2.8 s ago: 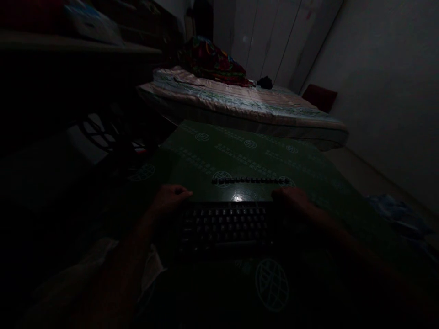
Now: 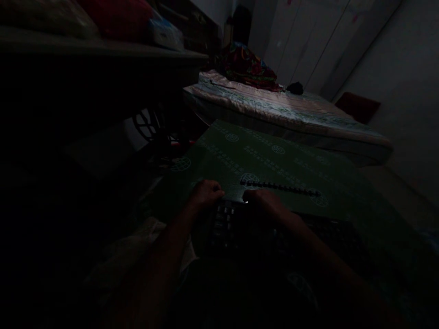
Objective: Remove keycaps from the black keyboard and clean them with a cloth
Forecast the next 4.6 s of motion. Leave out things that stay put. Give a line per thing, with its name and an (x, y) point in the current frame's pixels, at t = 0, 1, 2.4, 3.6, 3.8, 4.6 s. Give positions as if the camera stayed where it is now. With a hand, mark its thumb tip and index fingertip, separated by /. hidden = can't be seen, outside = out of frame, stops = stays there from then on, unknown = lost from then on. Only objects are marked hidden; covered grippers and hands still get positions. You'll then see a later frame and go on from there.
blue cloth: hidden hidden (315, 202) (242, 211) hidden hidden
left hand: (224, 193)/(223, 195) (219, 190)/(217, 192) (221, 192)/(219, 194) (219, 185)/(219, 186) (220, 186)/(219, 187) (223, 188)/(222, 189)
right hand: (250, 207)/(245, 203) (253, 202)/(252, 205) (319, 213)/(315, 217) (235, 194)/(229, 193) (234, 195)/(231, 196) (350, 217)/(345, 220)

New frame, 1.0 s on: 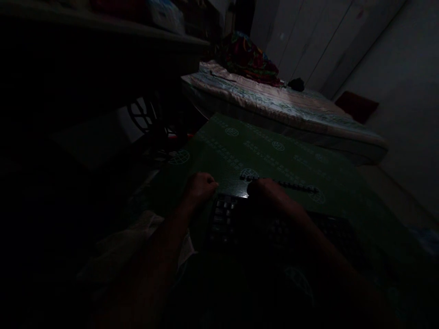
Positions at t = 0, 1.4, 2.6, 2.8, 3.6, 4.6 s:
blue cloth: hidden (312, 199) (240, 206) hidden hidden (337, 221)
right hand: (252, 197)/(251, 200) (316, 210)/(312, 213) (233, 189)/(227, 188) (232, 190)/(229, 191) (345, 213)/(339, 216) (349, 236)/(331, 220)

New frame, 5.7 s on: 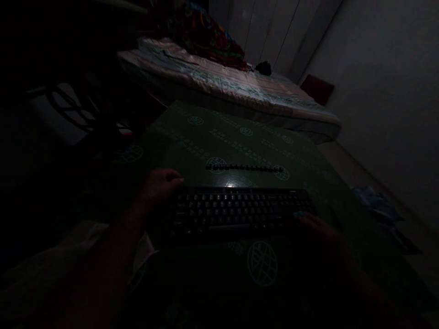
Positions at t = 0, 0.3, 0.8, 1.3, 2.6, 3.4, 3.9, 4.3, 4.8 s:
blue cloth: (300, 217) (285, 198) (267, 203) (258, 201) (187, 226) (181, 199) (191, 214) (204, 230) (250, 236)
right hand: (309, 231)/(295, 216) (288, 211)/(278, 201) (268, 219)/(259, 210) (260, 220)/(251, 212) (186, 247)/(182, 244) (175, 219)/(174, 220) (182, 237)/(181, 235) (206, 257)/(201, 249) (265, 244)/(253, 234)

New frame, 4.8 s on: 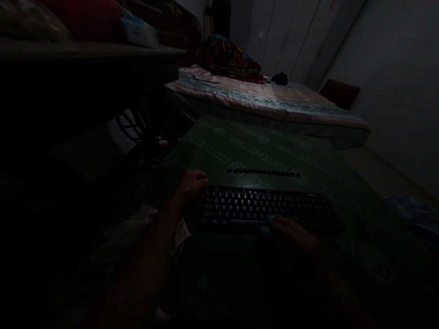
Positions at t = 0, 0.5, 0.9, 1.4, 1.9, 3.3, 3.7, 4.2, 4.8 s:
blue cloth: (267, 228) (271, 228) (276, 218) (265, 212) (276, 217) (249, 214) (260, 218) (261, 216) (300, 221)
right hand: (281, 236)/(269, 226) (287, 239)/(274, 230) (292, 225)/(280, 218) (270, 222)/(265, 221) (282, 226)/(276, 225) (250, 224)/(248, 225) (262, 226)/(258, 227) (254, 237)/(250, 232) (306, 233)/(296, 227)

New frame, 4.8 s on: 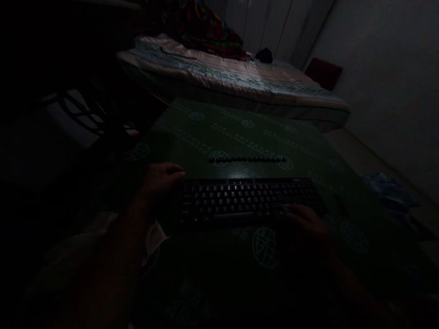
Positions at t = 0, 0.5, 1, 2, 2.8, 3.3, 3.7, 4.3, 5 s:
blue cloth: (285, 210) (242, 215) (242, 203) hidden (197, 192) (205, 196) (210, 198) (200, 199) (199, 199)
black keycap: hidden hidden hidden (183, 178) (184, 176) (190, 175) (194, 176) (187, 176) (189, 176)
left hand: (184, 174)/(184, 173) (183, 176)/(184, 173) (184, 180)/(184, 175) (189, 182)/(189, 179) (192, 180)/(189, 176) (191, 180)/(191, 175) (192, 179)/(193, 172) (192, 180)/(192, 175) (189, 175)/(192, 171)
right hand: (292, 222)/(282, 217) (253, 223)/(241, 218) (251, 215)/(239, 208) unknown

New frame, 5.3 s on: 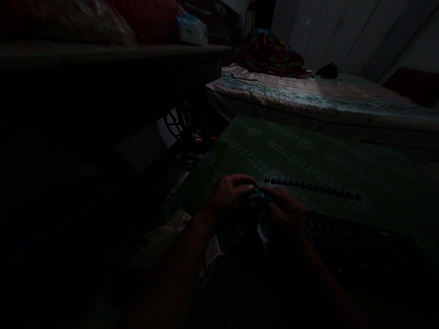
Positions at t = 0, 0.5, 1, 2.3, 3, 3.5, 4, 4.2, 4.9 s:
blue cloth: (260, 215) (258, 212) (257, 217) (264, 241) stops
black keycap: (254, 187) (254, 187) (252, 190) (249, 195) (248, 197) (246, 197) (247, 200) (247, 200) hidden
left hand: (255, 188)/(255, 182) (256, 188)/(255, 182) (253, 187)/(252, 182) (249, 194)/(250, 188) (240, 194)/(244, 192) (243, 201)/(246, 202) stops
right hand: (266, 202)/(257, 192) (266, 201)/(256, 189) (266, 204)/(254, 194) (248, 194)/(248, 193) (250, 202)/(246, 203) (250, 202)/(246, 203) (249, 202)/(247, 206) stops

